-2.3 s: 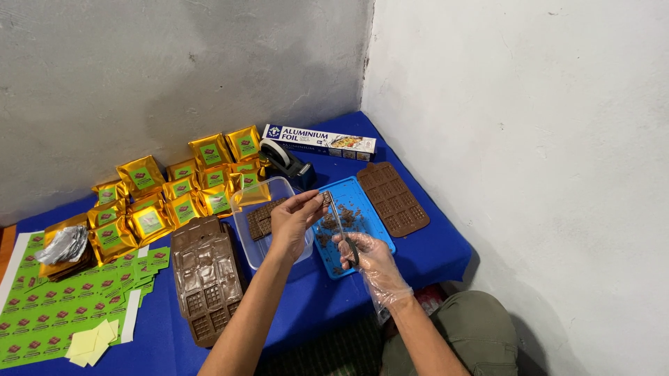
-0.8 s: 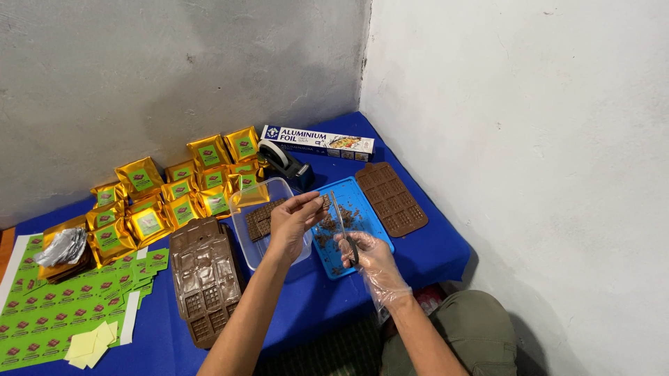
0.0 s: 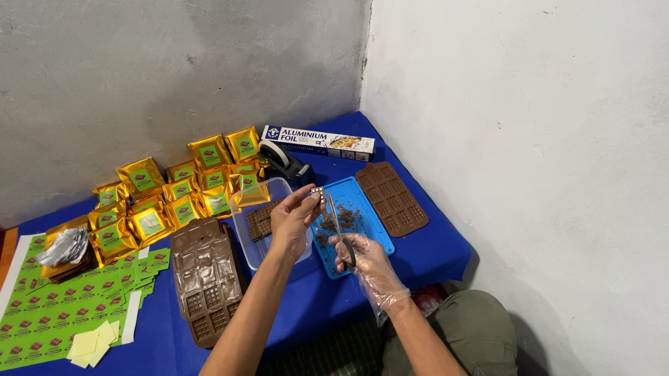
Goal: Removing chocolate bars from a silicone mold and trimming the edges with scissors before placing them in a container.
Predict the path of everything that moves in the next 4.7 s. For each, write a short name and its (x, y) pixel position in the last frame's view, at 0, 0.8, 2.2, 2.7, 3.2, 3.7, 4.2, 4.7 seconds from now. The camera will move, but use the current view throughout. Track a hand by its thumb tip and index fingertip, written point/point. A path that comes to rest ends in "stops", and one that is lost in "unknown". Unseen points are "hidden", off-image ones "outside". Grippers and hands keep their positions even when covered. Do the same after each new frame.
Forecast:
small chocolate bar: (318, 197) (324, 204) (316, 197) (314, 196) (312, 197) (301, 201) (305, 205) (306, 205)
left hand: (318, 195)/(314, 189) (323, 199)/(319, 196) (317, 204)/(308, 191) (316, 202)/(307, 191) (316, 202)/(308, 193) (303, 204)/(295, 195) (308, 205)/(301, 195) (309, 211)/(301, 196)
right hand: (332, 244)/(332, 240) (333, 244)/(334, 240) (333, 242)/(333, 240) (331, 247)/(333, 241) (329, 252)/(331, 242) (341, 249)/(351, 237) (348, 248)/(351, 231) (354, 252)/(357, 236)

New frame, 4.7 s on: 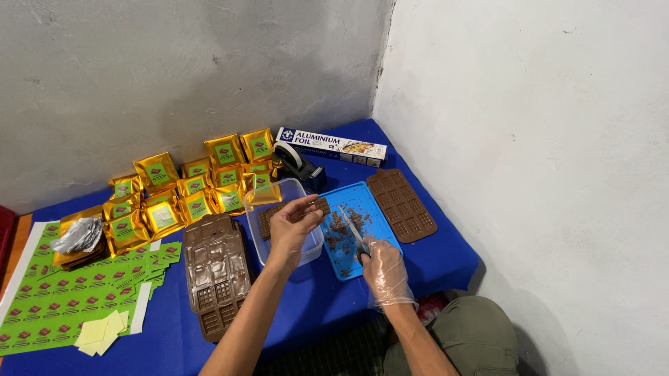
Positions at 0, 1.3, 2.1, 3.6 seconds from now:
small chocolate bar: (320, 207) (251, 227) (279, 213) (277, 218)
left hand: (322, 213)/(316, 198) (268, 225)/(263, 213) (240, 223)/(239, 213) (203, 224)/(206, 217)
right hand: (363, 256)/(367, 241) (300, 241)/(303, 229) (279, 217)/(278, 207) (284, 228)/(273, 214)

